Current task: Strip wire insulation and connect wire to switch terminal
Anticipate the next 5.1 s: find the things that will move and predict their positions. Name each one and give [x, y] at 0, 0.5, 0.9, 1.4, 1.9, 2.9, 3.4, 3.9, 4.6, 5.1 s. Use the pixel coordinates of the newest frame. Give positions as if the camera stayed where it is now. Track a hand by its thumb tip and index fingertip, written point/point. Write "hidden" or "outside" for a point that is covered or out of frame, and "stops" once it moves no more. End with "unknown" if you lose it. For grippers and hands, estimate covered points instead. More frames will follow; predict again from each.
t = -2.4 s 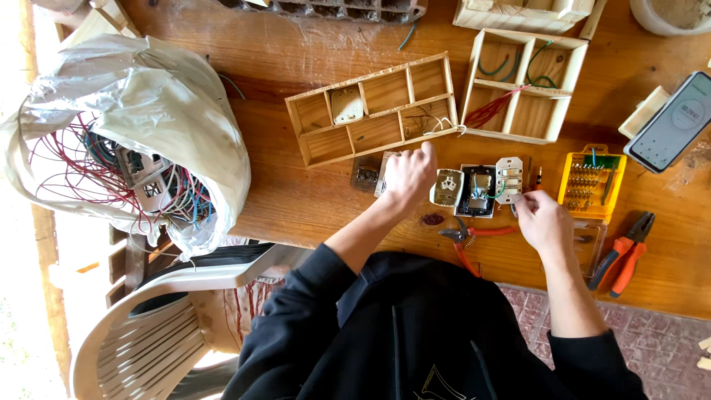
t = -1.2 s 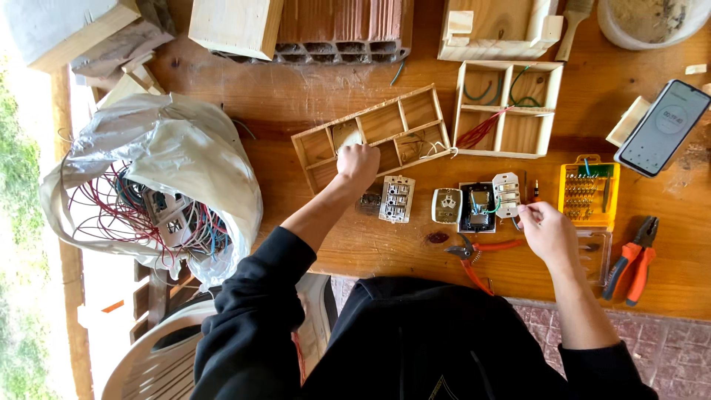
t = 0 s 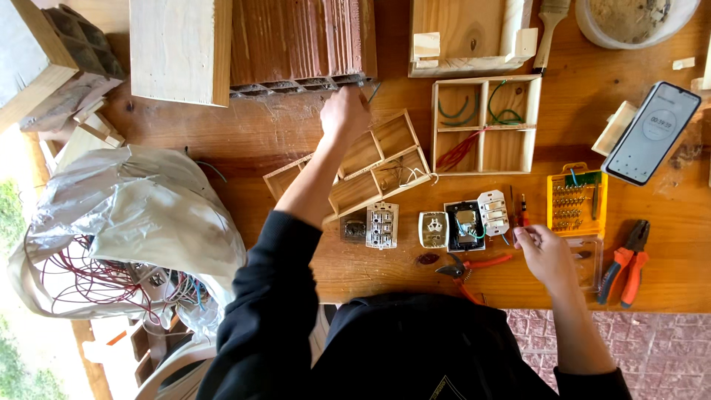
square four-compartment wooden tray: [484, 126] [484, 126] [477, 135] [474, 144] stops
short red wire: hidden hidden hidden hidden hidden [484, 260] [489, 318] [487, 338] [480, 387] hidden
left hand: [364, 108]/[366, 111] [378, 193]/[371, 187] [314, 212]/[328, 218] [319, 223]/[328, 232] [355, 261]/[360, 266] [423, 290]/[434, 271] [470, 353]/[469, 332] [464, 355]/[472, 351] [479, 397]/[474, 394] [464, 382]/[457, 375]
right hand: [514, 231]/[518, 233] [508, 200]/[511, 191] [488, 185]/[486, 179] [468, 181]/[466, 180] [450, 165]/[452, 171] [501, 244]/[494, 233] [504, 303]/[496, 287] [507, 327]/[503, 314] [478, 386]/[485, 378] [479, 337]/[491, 337]

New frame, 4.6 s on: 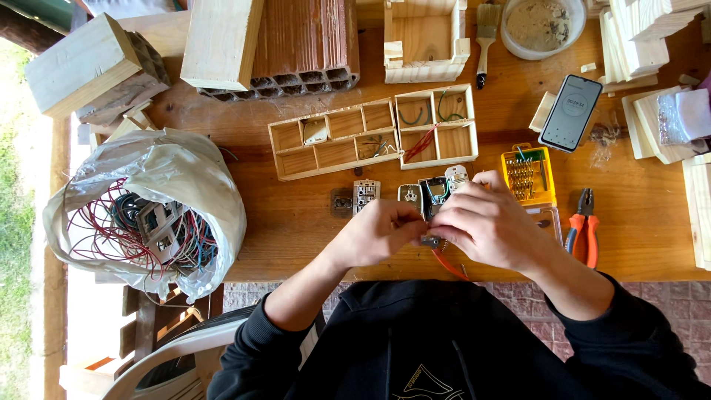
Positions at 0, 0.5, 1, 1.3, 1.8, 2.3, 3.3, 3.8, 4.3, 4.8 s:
short red wire: [430, 228] hidden hidden hidden [452, 188] [449, 186] [452, 189] [457, 186] [462, 182] [465, 182]
left hand: [427, 226]/[426, 236] [415, 216]/[411, 219] [427, 215]/[426, 234] [424, 212]/[419, 212] [433, 203]/[440, 192] [439, 206]/[431, 202] [432, 203]/[429, 202] [436, 211]/[438, 216] [443, 204]/[438, 200] [435, 195]/[438, 197]
right hand: [429, 230]/[435, 224] [433, 211]/[444, 215] [433, 213]/[445, 216] [434, 208]/[448, 212] [458, 165]/[453, 163] [464, 167]/[458, 169] [452, 180]/[462, 182] [458, 182]/[455, 180] [465, 171]/[461, 172] [468, 173]/[468, 173]

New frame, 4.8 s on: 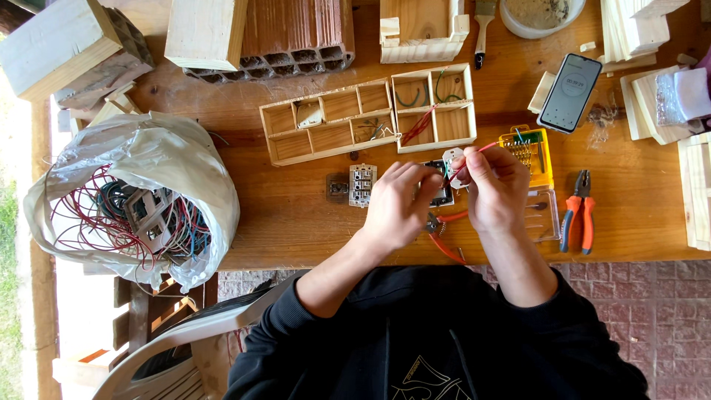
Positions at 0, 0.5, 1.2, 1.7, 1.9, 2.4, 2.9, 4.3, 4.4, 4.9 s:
short red wire: [467, 161] [460, 163] [465, 176] [488, 188] [472, 194] hidden hidden [523, 257] [522, 256] [510, 258]
black switch plate with green and blue wires: [439, 182] [439, 182] [439, 182] [439, 182] [439, 182] [437, 177] [443, 173] [466, 236] [466, 235] [461, 234]
left hand: [436, 175]/[439, 177] [438, 179]/[433, 182] [436, 194]/[431, 191] [440, 203]/[430, 232] [433, 236]/[427, 249] [428, 244]/[427, 255] [424, 242]/[423, 252] [460, 266]/[452, 227] [461, 266]/[453, 225] [461, 256]/[450, 225]
right hand: [469, 153]/[469, 152] [466, 152]/[465, 155] [467, 170]/[467, 175] [495, 176]/[489, 178] [462, 192]/[465, 192] [437, 188]/[445, 183] [445, 186]/[444, 177] [505, 266]/[505, 250] [505, 264]/[502, 250] [486, 258]/[484, 252]

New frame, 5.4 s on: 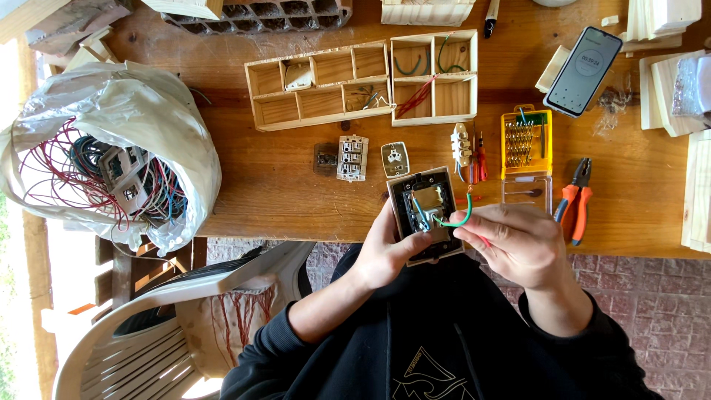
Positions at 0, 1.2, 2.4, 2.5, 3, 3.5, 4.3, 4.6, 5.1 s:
short red wire: [478, 236] [450, 184] [444, 189] [449, 183] [450, 194] [449, 202] [483, 188] [478, 201] [464, 216]
black switch plate with green and blue wires: [427, 216] [414, 178] [403, 196] [405, 194] [413, 186] [410, 188] [417, 190] [418, 195] [421, 204]
left hand: [428, 231]/[423, 206] [433, 193]/[422, 177] [417, 200]/[405, 175] [418, 198]/[405, 177] [415, 192]/[406, 163] [414, 198]/[403, 164] [411, 197]/[403, 169] [412, 200]/[405, 171] [419, 211]/[411, 178]
right hand: [461, 225]/[455, 219] [433, 178]/[434, 177] [439, 192]/[428, 183] [443, 187]/[432, 181] [437, 190]/[432, 186] [436, 196]/[433, 196] [484, 207]/[471, 188] [489, 202]/[468, 196] [455, 213]/[443, 210]

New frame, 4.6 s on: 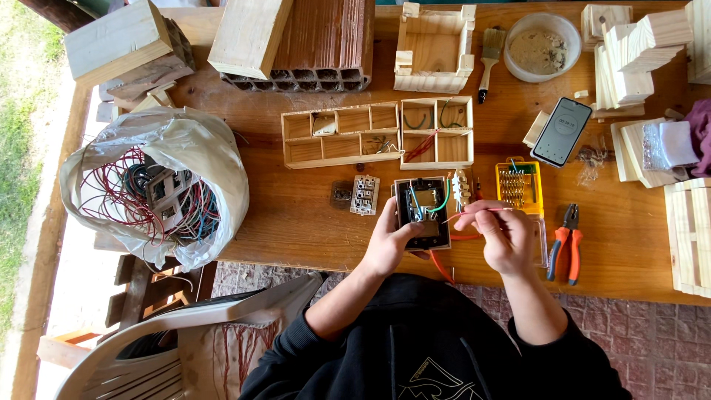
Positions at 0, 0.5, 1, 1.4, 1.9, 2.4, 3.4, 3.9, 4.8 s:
short red wire: [471, 212] [459, 223] [457, 224] [455, 221] [457, 213] [455, 205] [451, 210] [437, 210] [444, 220]
black switch plate with green and blue wires: [422, 213] [425, 217] [426, 217] [424, 213] [425, 209] [428, 207] [431, 213] [430, 218] [438, 225]
red-orange handled screwdriver: [476, 188] [476, 188] [476, 188] [476, 188] [476, 188] [476, 188] [480, 201] [509, 192] [491, 246]
left hand: [417, 221]/[411, 198] [423, 227]/[416, 200] [427, 226]/[419, 201] [426, 224]/[418, 199] [427, 221]/[420, 197] [430, 215]/[424, 198] [430, 216]/[419, 190] [420, 217]/[415, 185] [414, 226]/[407, 191]
right hand: [479, 212]/[463, 210] [452, 221]/[443, 219] [449, 221]/[441, 221] [450, 220]/[439, 215] [446, 211]/[442, 208] [447, 203]/[445, 198] [476, 209]/[486, 206] [507, 200]/[508, 201] [495, 251]/[499, 242]

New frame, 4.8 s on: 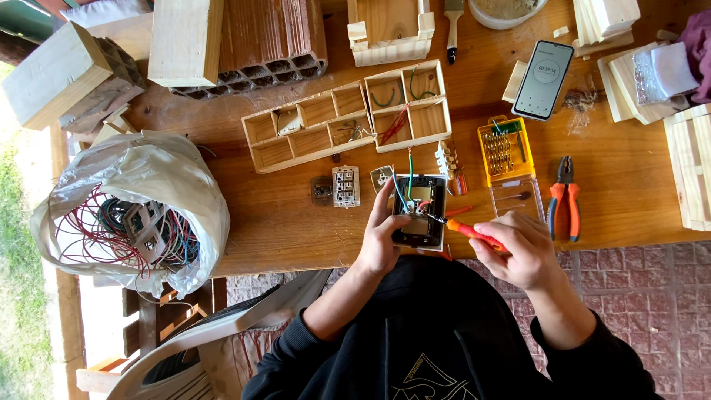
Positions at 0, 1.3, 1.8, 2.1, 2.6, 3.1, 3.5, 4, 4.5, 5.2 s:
short red wire: [424, 204] [438, 220] [437, 217] [436, 214] [436, 213] [434, 209] [437, 210] [444, 207] [415, 168] [433, 165]
black switch plate with green and blue wires: [419, 210] [413, 204] [409, 202] [407, 201] [407, 204] [404, 202] [406, 203] [413, 197] [404, 178] [416, 166]
red-orange handled screwdriver: [471, 231] [472, 226] [473, 226] [471, 226] [470, 225] [457, 222] [458, 223] [466, 222] [480, 175] [473, 172]
left hand: [394, 216]/[382, 179] [409, 220]/[375, 170] [407, 218]/[373, 171] [404, 217]/[369, 170] [404, 218]/[369, 172] [401, 215]/[366, 171] [401, 215]/[367, 172] [409, 204]/[376, 163] [402, 181]/[379, 162] [421, 176]/[398, 166]
right hand: [473, 239]/[477, 228] [484, 229]/[481, 232] [469, 242]/[479, 220] [472, 237]/[471, 226] [468, 233]/[470, 230] [465, 224]/[462, 247] [467, 219]/[463, 244] [472, 215]/[465, 236] [472, 185]/[480, 187] [464, 180]/[478, 178]

